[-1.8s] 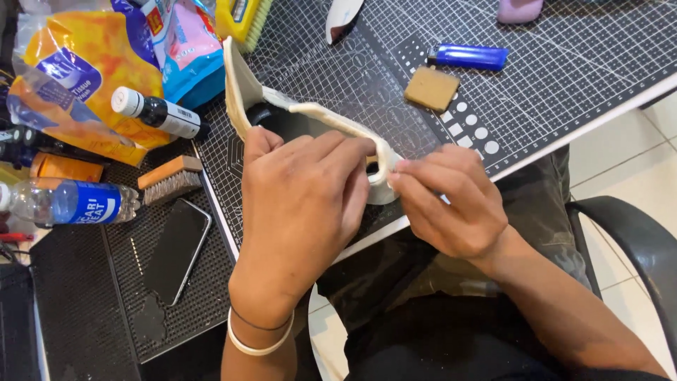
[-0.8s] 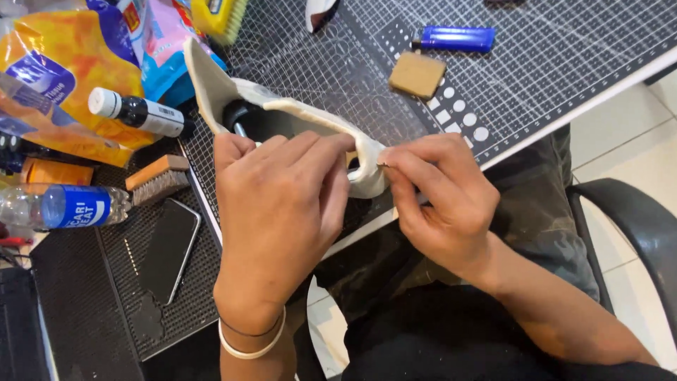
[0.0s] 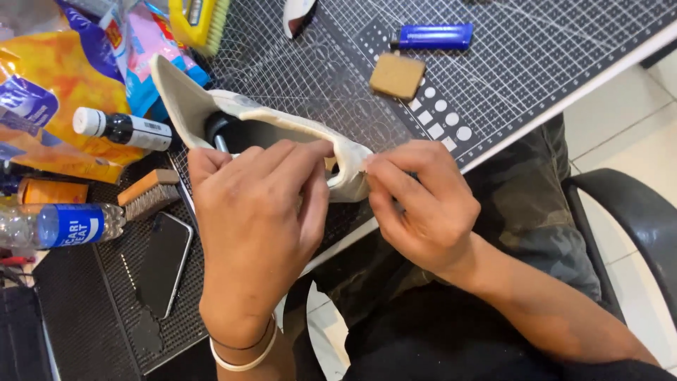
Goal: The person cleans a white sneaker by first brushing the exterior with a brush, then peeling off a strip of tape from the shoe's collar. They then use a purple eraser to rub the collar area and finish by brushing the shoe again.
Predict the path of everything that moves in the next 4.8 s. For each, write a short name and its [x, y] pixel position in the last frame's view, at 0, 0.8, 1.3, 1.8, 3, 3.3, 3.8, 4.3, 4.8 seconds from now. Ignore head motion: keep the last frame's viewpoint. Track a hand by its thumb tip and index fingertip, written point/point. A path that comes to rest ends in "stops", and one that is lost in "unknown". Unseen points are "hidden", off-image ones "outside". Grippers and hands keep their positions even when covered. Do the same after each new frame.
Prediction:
white sneaker with silver stripe: [259, 129] [267, 126] [263, 125] [260, 128] [262, 133] [270, 133] [232, 163] [247, 156] [287, 160]
small torn sandpaper scrap: [364, 168] [366, 167] [362, 172] [356, 179] [363, 179] [360, 210] [400, 135] [278, 33] [353, 17]
left hand: [317, 158]/[331, 154] [318, 157]/[335, 153] [319, 153]/[327, 163] [317, 153]/[322, 167] [316, 150]/[319, 173] [325, 159]/[314, 194] [302, 218]/[292, 195] [325, 181]/[264, 141] [364, 181]/[354, 178]
right hand: [373, 168]/[365, 162] [376, 170]/[369, 166] [372, 182]/[365, 174] [366, 186]/[360, 179] [370, 183]/[367, 177] [374, 208]/[366, 197] [403, 146]/[409, 124] [297, 30]/[278, 10] [366, 14]/[361, 13]

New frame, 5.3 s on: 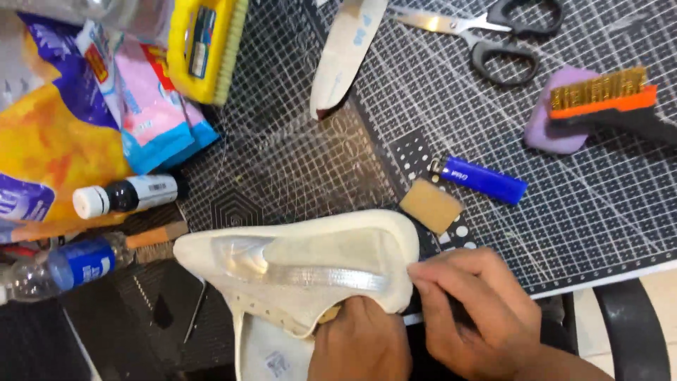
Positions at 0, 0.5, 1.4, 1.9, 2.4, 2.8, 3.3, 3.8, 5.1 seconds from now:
white sneaker with silver stripe: [305, 271] [301, 269] [279, 284] [276, 284] [282, 281] [289, 284] [279, 283] [287, 282] [276, 301]
small torn sandpaper scrap: [410, 271] [413, 278] [368, 240] [375, 280] [372, 237] [382, 260] [375, 246] [383, 297] [407, 152]
orange and black wire brush: [624, 110] [624, 110] [624, 110] [624, 110] [624, 110] [624, 110] [624, 110] [624, 110] [437, 260]
left hand: [377, 307]/[376, 321] [378, 312]/[372, 304] [365, 311]/[355, 283] [335, 286]/[346, 293] [367, 313]/[352, 278] [363, 312]/[361, 303] [352, 310]/[351, 295] [365, 311]/[365, 314] [343, 347]/[346, 356]
right hand: [422, 273]/[412, 268] [432, 275]/[423, 269] [314, 266]/[319, 258] [316, 284]/[315, 285] [323, 264]/[329, 266] [328, 279]/[328, 275] [322, 265]/[319, 268] [340, 313]/[339, 307] [403, 326]/[467, 329]

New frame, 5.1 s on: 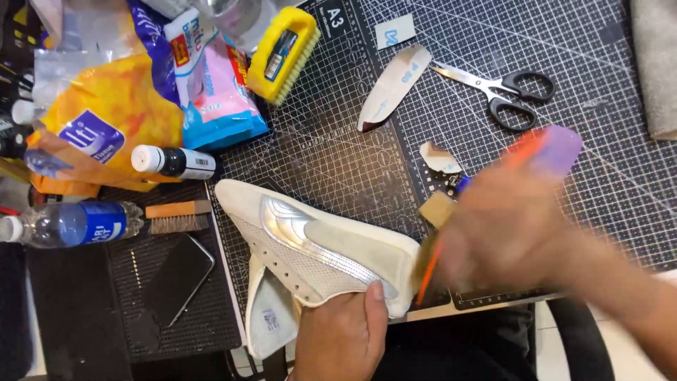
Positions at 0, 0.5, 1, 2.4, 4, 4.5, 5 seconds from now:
white sneaker with silver stripe: [319, 252] [310, 241] [305, 235] [313, 243] [289, 255] [306, 243] [305, 238]
orange and black wire brush: [471, 212] [444, 217] [434, 251] [439, 293] [433, 300] [510, 121] [513, 130]
left hand: [376, 290]/[370, 308] [374, 282]/[366, 288] [369, 275]/[362, 279] [367, 278]/[371, 286] [331, 297]/[338, 318] [372, 286]/[359, 306] [381, 280]/[366, 286]
right hand: [447, 249]/[487, 265] [433, 223]/[460, 241] [413, 260]/[441, 251] [404, 334]/[456, 347] [369, 366]/[416, 361] [481, 121]/[513, 131] [554, 173]/[534, 138]

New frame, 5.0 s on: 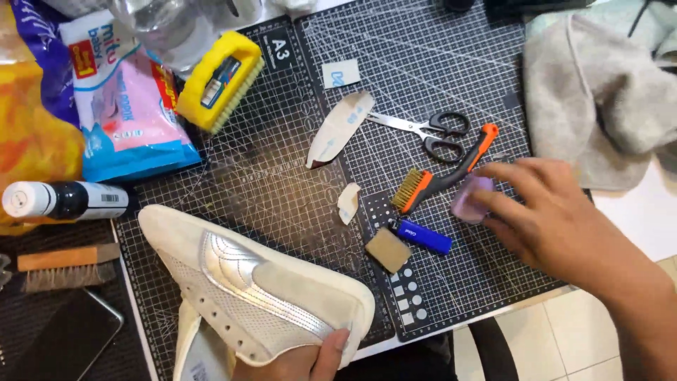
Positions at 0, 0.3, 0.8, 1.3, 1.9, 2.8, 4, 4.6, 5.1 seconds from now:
white sneaker with silver stripe: [257, 291] [253, 288] [255, 288] [253, 281] [250, 265] [274, 258] [278, 242] [268, 231] [275, 232]
purple eraser block: [473, 199] [509, 226] [367, 344] [365, 346] [366, 349] [370, 342] [381, 306] [375, 291] [381, 314]
left hand: [343, 331]/[325, 337] [336, 335]/[321, 308] [332, 325]/[314, 352] [330, 323]/[301, 356] [331, 315]/[305, 361] [349, 302]/[323, 335] [339, 326]/[343, 317] [340, 307]/[342, 314] [337, 303]/[340, 300]
right hand: [488, 221]/[474, 193] [525, 258]/[499, 209] [358, 329]/[364, 361] [348, 365]/[350, 319] [356, 356]/[353, 318] [369, 360]/[366, 314] [386, 322]/[379, 285] [372, 313]/[362, 266] [385, 335]/[375, 290]

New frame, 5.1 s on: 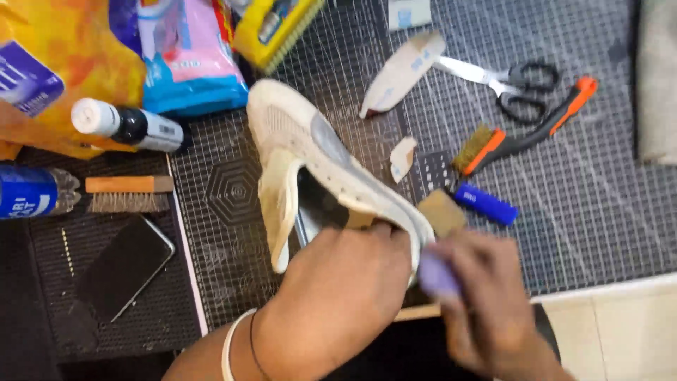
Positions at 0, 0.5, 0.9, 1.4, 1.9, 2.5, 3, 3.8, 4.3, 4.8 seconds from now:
white sneaker with silver stripe: [330, 175] [336, 171] [334, 171] [349, 173] [353, 168] [358, 169] [366, 176] [378, 174] [373, 171] [360, 171]
purple eraser block: [437, 275] [435, 288] [434, 280] [445, 294] [442, 277] [455, 255] [468, 289] [473, 293] [475, 264] [466, 250]
left hand: [391, 255]/[393, 254] [393, 259]/[393, 260] [397, 254]/[392, 258] [393, 266]/[389, 267] [410, 258]/[397, 266] [416, 260]/[398, 258] [416, 259]/[406, 254] [420, 256]/[408, 255] [418, 243]/[404, 244] [415, 239]/[401, 239]
right hand: [446, 293]/[438, 245] [439, 308]/[438, 256] [440, 297]/[432, 246] [449, 309]/[439, 261] [453, 286]/[443, 250] [459, 277]/[448, 226] [472, 305]/[467, 260] [474, 312]/[472, 268] [477, 280]/[479, 239] [468, 263]/[471, 224]

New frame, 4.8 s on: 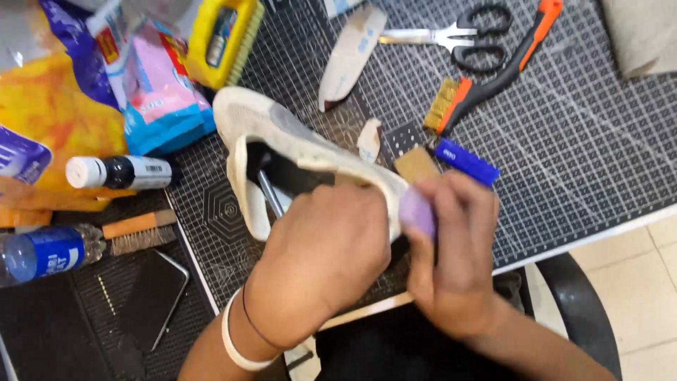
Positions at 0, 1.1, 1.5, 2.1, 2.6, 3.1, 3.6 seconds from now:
white sneaker with silver stripe: [307, 161] [302, 148] [371, 151] [351, 211] [335, 215] [330, 218] [334, 211]
purple eraser block: [418, 213] [411, 191] [555, 199] [475, 227] [459, 206] [449, 213] [449, 229]
left hand: [373, 214]/[366, 217] [375, 212]/[366, 216] [396, 248]/[405, 226] [393, 253]/[408, 228] [386, 258]/[400, 231] [391, 251]/[397, 240] [386, 238]/[394, 230]
right hand: [419, 225]/[422, 186] [411, 208]/[407, 159] [558, 219]/[540, 167] [481, 243]/[471, 196] [467, 220]/[450, 172] [456, 224]/[445, 182] [458, 249]/[448, 204]

